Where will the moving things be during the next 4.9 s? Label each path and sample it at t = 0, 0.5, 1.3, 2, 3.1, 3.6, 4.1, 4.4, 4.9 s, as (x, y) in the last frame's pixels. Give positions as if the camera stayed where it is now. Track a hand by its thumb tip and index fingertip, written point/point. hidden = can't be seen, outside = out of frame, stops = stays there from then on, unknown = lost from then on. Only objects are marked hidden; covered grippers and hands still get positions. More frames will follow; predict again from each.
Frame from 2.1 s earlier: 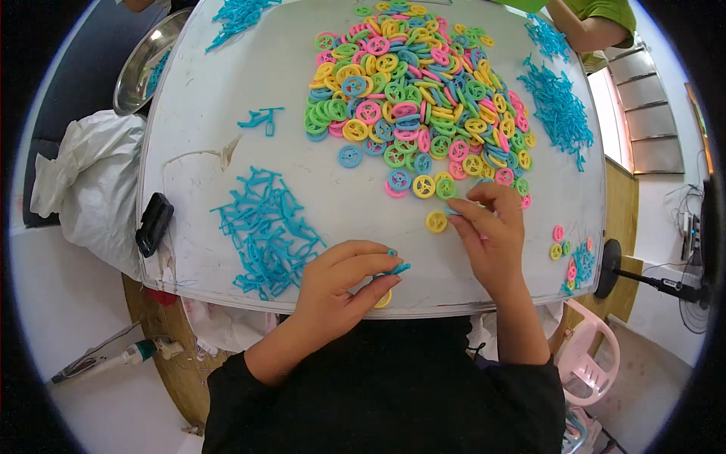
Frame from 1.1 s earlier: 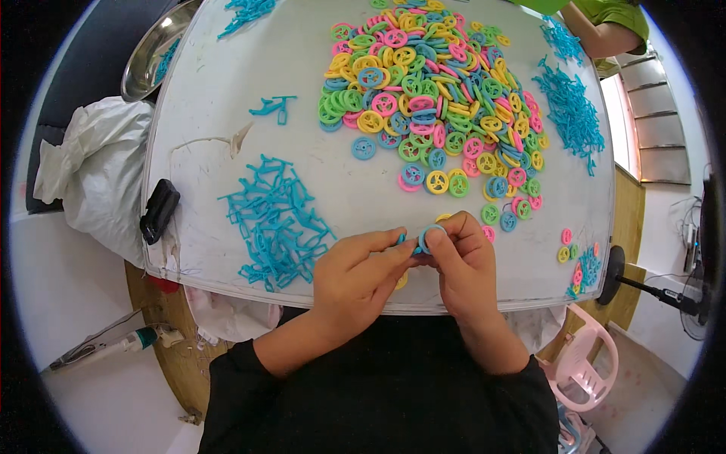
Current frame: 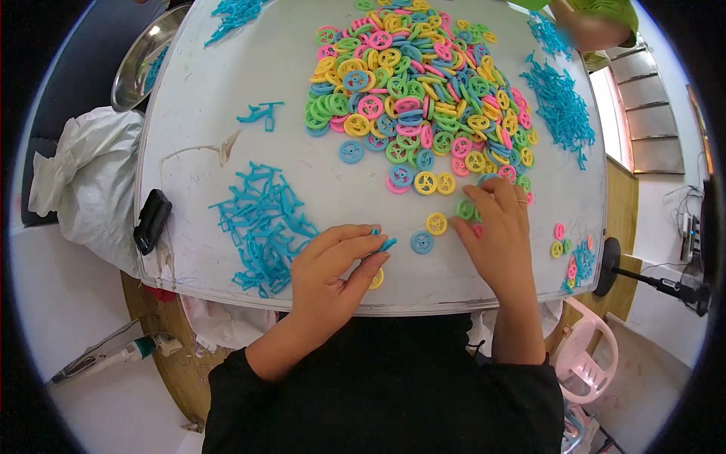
blue toy bike frame with yellow wheel: (382, 251) (385, 251) (386, 245) (388, 264) (201, 329) hidden hidden hidden hidden
yellow plastic wheel: (445, 183) (449, 178) (417, 235) (414, 256) (206, 317) hidden hidden hidden hidden
blue toy bike frame: (261, 112) (261, 112) (261, 112) (261, 112) (261, 112) (261, 112) (265, 138) (293, 169) (383, 277)
left hand: (380, 256)/(381, 240) (383, 255)/(384, 238) (388, 254)/(392, 237) (398, 273)/(392, 238) (205, 331)/(197, 320) (252, 272)/(258, 251) (262, 129)/(254, 124) (283, 160)/(275, 150) (381, 273)/(373, 247)
right hand: (463, 217)/(472, 188) (458, 192)/(455, 176) (417, 230)/(417, 230) (415, 274)/(406, 236) (429, 259)/(418, 223) (444, 244)/(440, 221) (457, 252)/(455, 231) (417, 263)/(414, 236) (409, 290)/(402, 278)

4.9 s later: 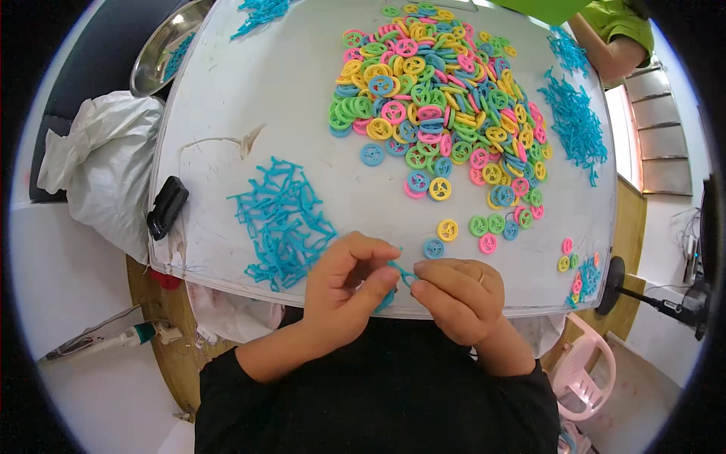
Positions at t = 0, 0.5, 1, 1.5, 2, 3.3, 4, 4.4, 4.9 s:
blue toy bike frame: (397, 278) (406, 290) (391, 282) (390, 281) (392, 282) (399, 284) (393, 288) (397, 288) (403, 290)
bunch of colorful plastic wheels: (504, 145) (504, 145) (504, 145) (504, 145) (504, 145) (504, 145) (504, 145) (506, 148) (438, 196)
left hand: (395, 274)/(389, 248) (398, 298)/(404, 282) (391, 282)/(394, 271) (389, 280)/(391, 270) (392, 282)/(395, 271) (392, 278)/(393, 266) (387, 284)/(391, 275) (394, 287)/(398, 275) (399, 289)/(403, 279)
right hand: (420, 292)/(416, 280) (437, 282)/(438, 268) (479, 223)/(483, 199) (492, 219)/(498, 197) (494, 188)/(502, 163) (575, 260)/(586, 243) (536, 166)/(547, 141) (498, 153)/(523, 122) (427, 215)/(456, 158)

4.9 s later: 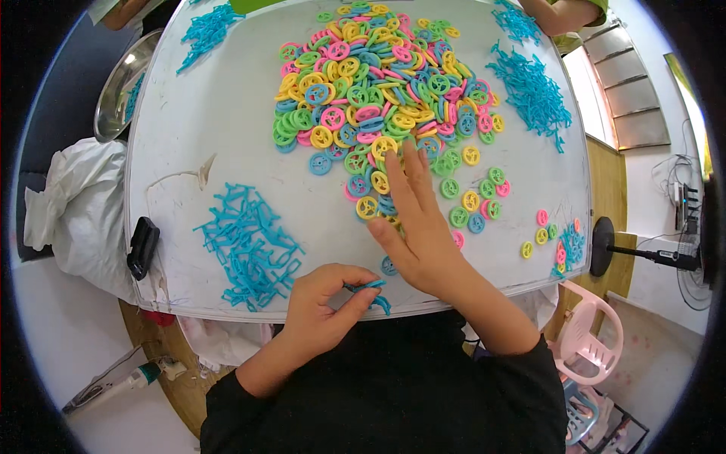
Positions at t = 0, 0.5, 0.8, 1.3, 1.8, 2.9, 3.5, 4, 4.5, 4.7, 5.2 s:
blue toy bike frame: (372, 292) (370, 290) (371, 291) (370, 286) (374, 281) (380, 276) (377, 275) (359, 286) (376, 304) (378, 296) (364, 271)
bunch of colorful plastic wheels: (390, 193) (400, 211) (404, 221) (398, 216) stops
green plastic wheel: hidden hidden hidden (436, 219) (434, 241) (392, 263) (385, 263) (368, 254) (372, 311) (378, 321) (360, 300)
left hand: (368, 292)/(370, 281) (365, 289)/(367, 279) (366, 291)/(368, 280) (362, 285)/(365, 272) (372, 277)/(374, 261) (377, 285)/(374, 271) (370, 276)/(364, 266) (349, 262)/(342, 260) (393, 321)/(390, 284) (388, 311)/(386, 281) (360, 281)/(360, 263)
right hand: (380, 215)/(401, 152) (461, 209)/(473, 173) (436, 217)/(439, 173) (439, 228)/(445, 205) (432, 246)/(432, 231) (397, 266)/(391, 234) (385, 276)/(381, 246) (386, 315)/(361, 304) (393, 310)/(393, 297) (396, 302)/(393, 286) (443, 195)/(442, 178)

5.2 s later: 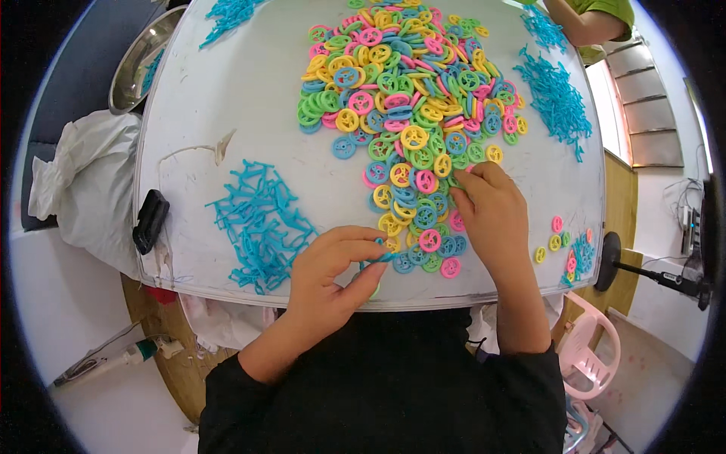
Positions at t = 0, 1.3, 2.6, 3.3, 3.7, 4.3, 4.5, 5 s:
blue toy bike frame: (380, 260) (381, 266) (257, 342) hidden hidden hidden hidden hidden
green plastic wheel: (373, 289) (382, 294) (253, 366) hidden hidden hidden hidden hidden
green plastic wheel: (456, 179) (406, 257) (275, 337) hidden hidden hidden hidden hidden
blue toy bike frame: hidden hidden hidden hidden (332, 265) (365, 320) (376, 314) (381, 289)
left hand: (374, 270)/(377, 252) (391, 277)/(385, 246) (268, 347)/(262, 325) (299, 287)/(310, 268) (314, 276)/(321, 252) (384, 298)/(385, 302) (378, 285)/(382, 264) (377, 298)/(378, 282)
right hand: (463, 190)/(463, 174) (406, 268)/(401, 234) (400, 300)/(385, 244) (445, 265)/(434, 245) (485, 248)/(480, 233) (397, 328)/(383, 320) (390, 317)/(382, 305) (423, 248)/(424, 234)

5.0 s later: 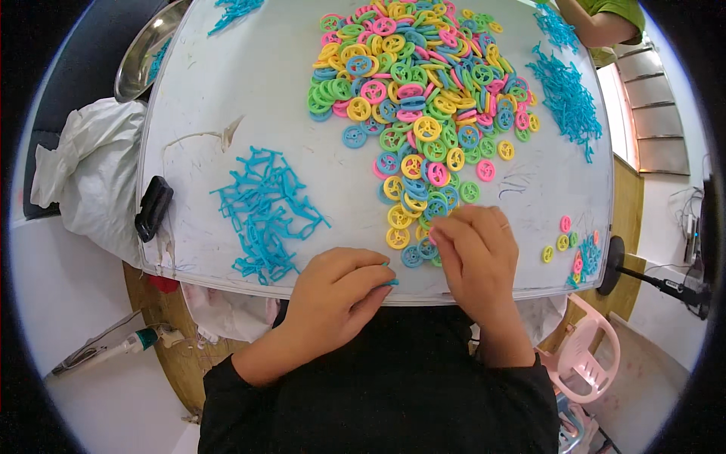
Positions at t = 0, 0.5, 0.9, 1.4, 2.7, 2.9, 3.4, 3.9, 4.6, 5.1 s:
blue toy bike frame: (389, 283) (382, 280) (382, 276) (377, 275) (382, 260) (390, 274) (387, 278) (382, 282) (389, 281) (392, 292)
yellow plastic wheel: hidden hidden hidden hidden (406, 257) (404, 258) (411, 274) (408, 277) (408, 281) (412, 287)
left hand: (384, 292)/(387, 276) (378, 286)/(382, 271) (379, 283)/(382, 268) (377, 279)/(377, 263) (383, 272)/(386, 261) (391, 277)/(390, 262) (391, 293)/(387, 263) (392, 296)/(389, 267) (389, 293)/(381, 270) (384, 322)/(384, 319)
right hand: (433, 243)/(436, 228) (420, 219)/(412, 194) (422, 227)/(420, 212) (398, 215)/(410, 198) (403, 258)/(399, 251) (402, 263)/(395, 244) (414, 292)/(400, 255) (407, 300)/(393, 261) (412, 293)/(393, 266) (414, 287)/(404, 271)

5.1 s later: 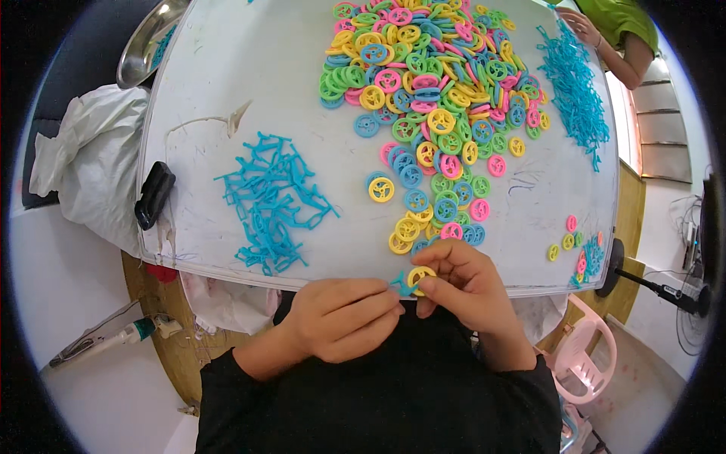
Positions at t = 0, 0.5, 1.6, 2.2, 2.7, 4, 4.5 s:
blue toy bike frame: (400, 285) (372, 270) (410, 268) (404, 273) (404, 269) hidden hidden
yellow plastic wheel: (421, 280) (391, 280) (417, 279) (407, 289) (404, 284) hidden hidden
yellow plastic wheel: (420, 212) (416, 215) (423, 250) (419, 253) (416, 256) hidden hidden
yellow plastic wheel: hidden hidden (399, 241) (399, 241) (399, 241) hidden (419, 277)
left hand: (391, 315)/(392, 313) (360, 260)/(376, 240) (397, 266)/(396, 255) (396, 270)/(391, 259) (399, 267)/(391, 255) (316, 254)/(339, 226) (317, 212)/(329, 197)
right hand: (423, 280)/(413, 264) (434, 227)/(430, 210) (420, 245)/(420, 244) (417, 268)/(418, 229) (415, 274)/(414, 236) (406, 231)/(402, 210) (428, 279)/(428, 273)

